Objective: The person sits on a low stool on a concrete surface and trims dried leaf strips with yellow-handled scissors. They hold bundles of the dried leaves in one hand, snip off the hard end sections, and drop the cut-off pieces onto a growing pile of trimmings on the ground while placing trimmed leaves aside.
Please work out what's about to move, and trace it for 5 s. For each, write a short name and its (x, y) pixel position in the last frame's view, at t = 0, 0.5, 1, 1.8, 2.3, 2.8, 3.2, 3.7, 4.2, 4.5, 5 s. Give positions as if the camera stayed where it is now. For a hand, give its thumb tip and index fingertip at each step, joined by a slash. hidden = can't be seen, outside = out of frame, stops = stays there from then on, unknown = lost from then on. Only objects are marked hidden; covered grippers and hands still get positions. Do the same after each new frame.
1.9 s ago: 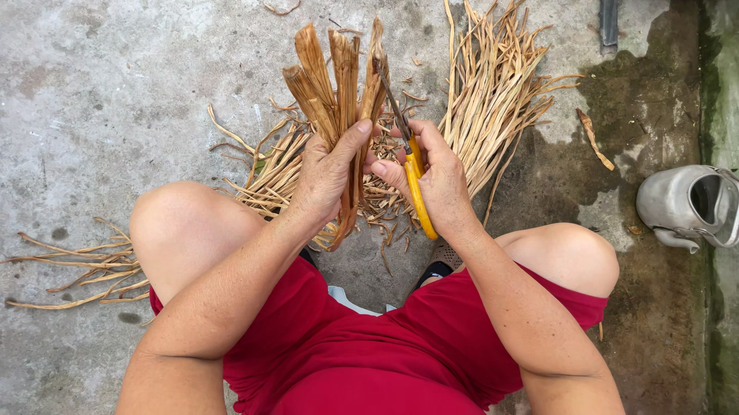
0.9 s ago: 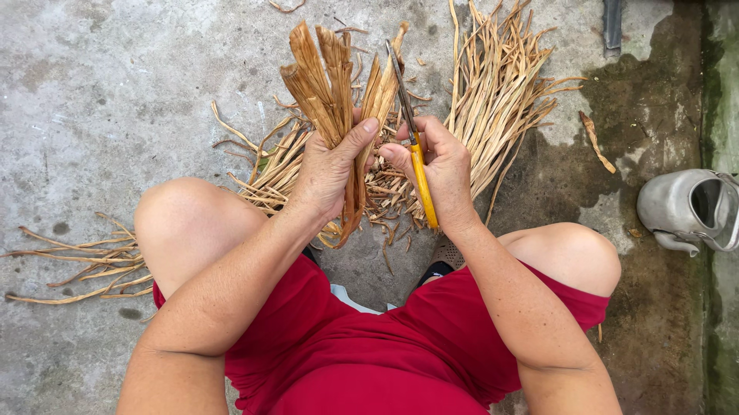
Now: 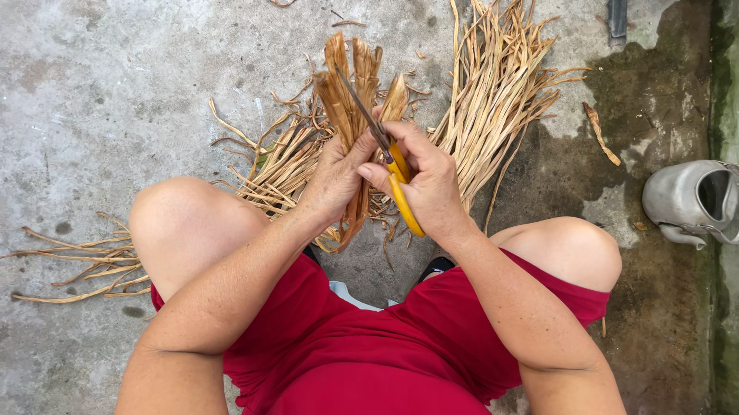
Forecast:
yellow-handled scissors: (391, 163) (456, 124) (437, 153) (428, 162) (422, 161) (425, 163) (449, 140) (431, 160) (436, 153) stops
small bundle of dried leaf strips: (356, 133) (360, 142) (331, 137) (316, 138) (315, 137) (318, 143) (309, 139) (319, 144) (341, 156) (345, 158) (348, 155)
left hand: (373, 132)/(387, 123) (374, 133)/(396, 112) (352, 133)/(364, 129) (340, 128)/(344, 117) (342, 127)/(347, 123) (343, 132)/(345, 122) (334, 124)/(335, 114) (350, 137)/(351, 123) (334, 127)/(374, 145) (374, 170)/(375, 146) (363, 147)/(391, 153)
right hand: (364, 170)/(380, 124) (414, 126)/(432, 90) (403, 171)/(414, 120) (398, 181)/(407, 140) (393, 176)/(402, 146) (396, 180)/(404, 146) (412, 156)/(423, 129) (397, 180)/(411, 131) (401, 169)/(418, 125) (402, 163)/(419, 119) (400, 165)/(418, 116)

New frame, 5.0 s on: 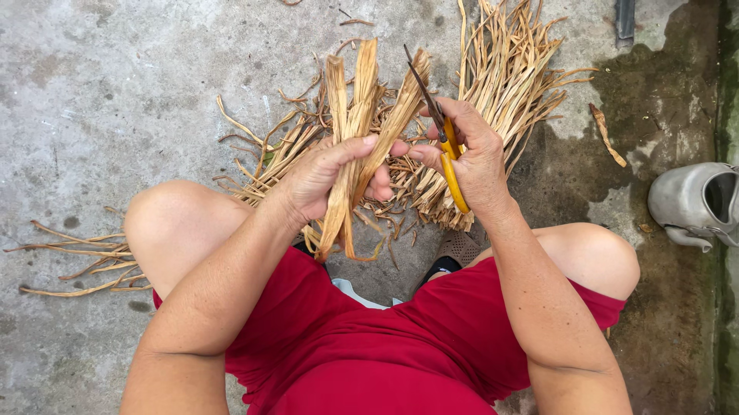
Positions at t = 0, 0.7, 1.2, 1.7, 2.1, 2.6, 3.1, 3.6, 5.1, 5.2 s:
yellow-handled scissors: (445, 141) (415, 144) (414, 144) (411, 134) (427, 133) (429, 151) (429, 148) (441, 148) (441, 140) (442, 137)
small bundle of dried leaf strips: (352, 144) (348, 129) (349, 126) (350, 120) (326, 114) (306, 120) (327, 124) (344, 146) (336, 130) (343, 133)
left hand: (369, 136)/(398, 144) (375, 124)/(379, 118) (371, 124)/(380, 118) (369, 115)/(379, 115) (355, 107)/(361, 114) (341, 116)/(341, 125) (344, 103)/(362, 123) (366, 138)/(375, 153) (350, 109)/(364, 110) (360, 119)/(371, 114)
right hand: (408, 157)/(429, 104) (382, 157)/(397, 114) (376, 158)/(401, 115) (369, 143)/(404, 96) (389, 152)/(407, 106) (401, 162)/(409, 140) (396, 170)/(407, 126) (406, 168)/(418, 123) (407, 157)/(419, 116) (406, 152)/(421, 111)

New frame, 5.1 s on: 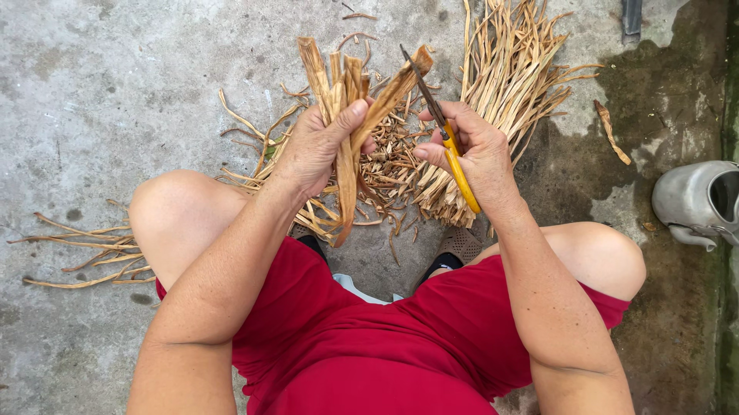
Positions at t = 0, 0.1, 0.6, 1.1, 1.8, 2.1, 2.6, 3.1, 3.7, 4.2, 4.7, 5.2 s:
yellow-handled scissors: (448, 138) (449, 135) (422, 132) (411, 135) (417, 125) (442, 107) (445, 100) (482, 80) (454, 98) (417, 141) stops
small bundle of dried leaf strips: (345, 127) (352, 129) (361, 121) (360, 118) (364, 116) (369, 119) (399, 118) (399, 137) (387, 133) (362, 125) stops
left hand: (359, 106)/(372, 107) (369, 117)/(379, 112) (384, 105)/(384, 101) (384, 107)/(378, 86) (388, 106)/(388, 91) (387, 104)/(391, 88) (412, 140)/(399, 83) (423, 149)/(420, 115) (414, 132)/(413, 120) (385, 102)/(384, 96) (385, 102)/(385, 97) (388, 105)/(387, 101)
right hand: (414, 155)/(427, 114) (413, 150)/(428, 110) (380, 147)/(414, 99) (366, 153)/(411, 102) (382, 130)/(403, 110) (407, 110)/(425, 87) (398, 108)/(432, 62) (437, 93)/(455, 58) (415, 113)/(434, 78) (377, 158)/(408, 106) (377, 155)/(396, 118) (379, 154)/(398, 122)

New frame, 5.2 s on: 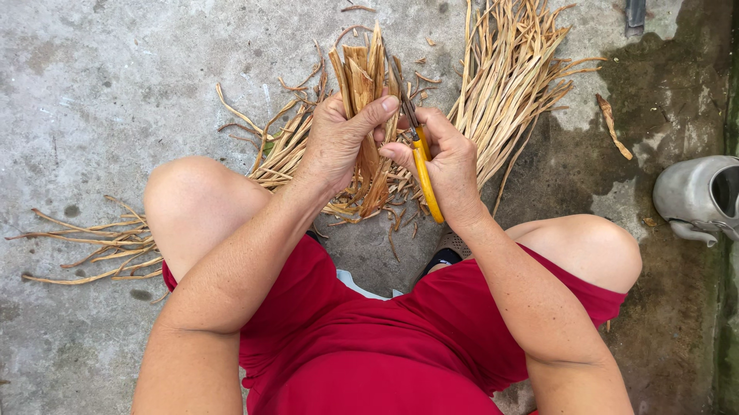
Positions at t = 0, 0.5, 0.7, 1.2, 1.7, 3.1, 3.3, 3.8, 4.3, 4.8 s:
yellow-handled scissors: (417, 139) (468, 124) (455, 141) (434, 111) (447, 114) (412, 230) (398, 244) (452, 178) (467, 143) (448, 148)
small bundle of dried leaf strips: (366, 124) (379, 142) (383, 142) (370, 107) (408, 140) (295, 138) (278, 136) (228, 139) (264, 132) (309, 114)
left hand: (390, 104)/(389, 100) (402, 138)/(405, 133) (406, 148)/(408, 136) (388, 76)/(387, 76) (405, 88)/(403, 60) (188, 15)/(220, 15) (185, 18)/outside (190, 27)/(219, 21) (290, 74)/(315, 76) (335, 111)/(348, 117)
right hand: (382, 151)/(399, 120) (429, 154)/(443, 107) (425, 166)/(436, 112) (389, 151)/(416, 88) (403, 106)/(427, 70) (391, 245)/(380, 214) (392, 264)/(378, 233) (436, 193)/(444, 146) (440, 168)/(456, 119) (419, 171)/(434, 122)

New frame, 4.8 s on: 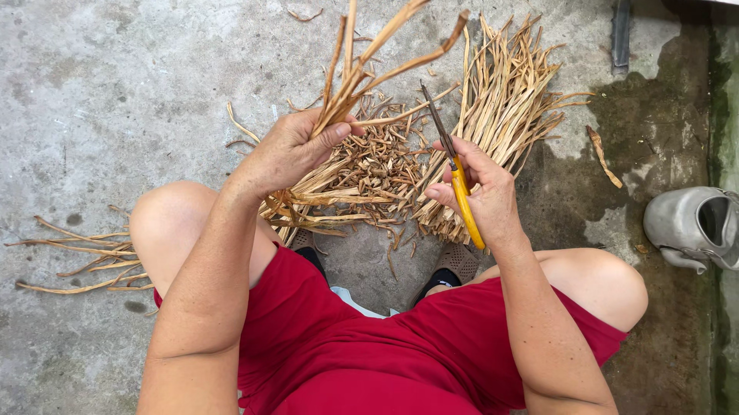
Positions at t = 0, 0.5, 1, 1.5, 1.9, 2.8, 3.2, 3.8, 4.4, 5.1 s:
yellow-handled scissors: (455, 168) (470, 171) (483, 162) (433, 188) (424, 191) (426, 189) (421, 192) (422, 189) (419, 190) (426, 162)
small bundle of dried leaf strips: (321, 129) (322, 131) (332, 136) (351, 149) (362, 155) (335, 136) (337, 142) (326, 131) (333, 131) (285, 141)
left hand: (347, 127)/(358, 134) (347, 129)/(354, 135) (351, 142)/(355, 146) (370, 154)/(358, 149) (380, 160)/(365, 153) (352, 128)/(356, 140) (360, 136)/(363, 144) (349, 121)/(354, 128) (353, 123)/(358, 132) (289, 108)/(314, 121)
right hand: (425, 190)/(441, 143) (434, 187)/(453, 144) (448, 170)/(461, 149) (398, 208)/(424, 159) (398, 207)/(417, 175) (395, 205)/(414, 172) (392, 209)/(409, 173) (390, 202)/(414, 163) (390, 202)/(411, 172) (419, 169)/(408, 161)

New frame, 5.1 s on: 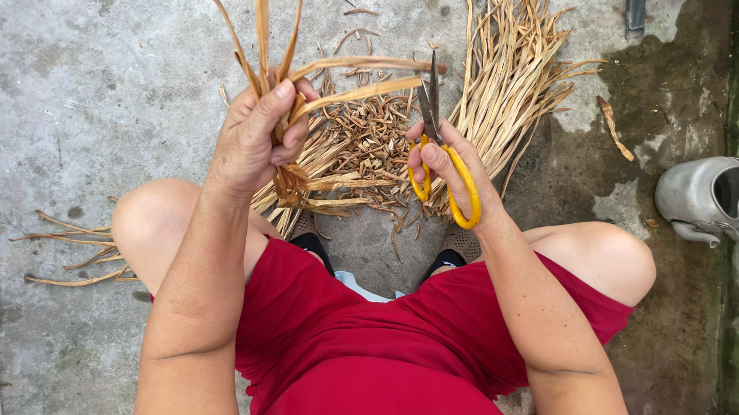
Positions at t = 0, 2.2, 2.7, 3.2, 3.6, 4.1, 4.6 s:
yellow-handled scissors: (433, 138) hidden (706, 176) (713, 194) (728, 205) (728, 194) (667, 192)
small bundle of dried leaf strips: (281, 121) (391, 93) (433, 120) (457, 136) (470, 144) (471, 148) hidden
left hand: (283, 84)/(311, 98) (390, 115)/(394, 130) unknown

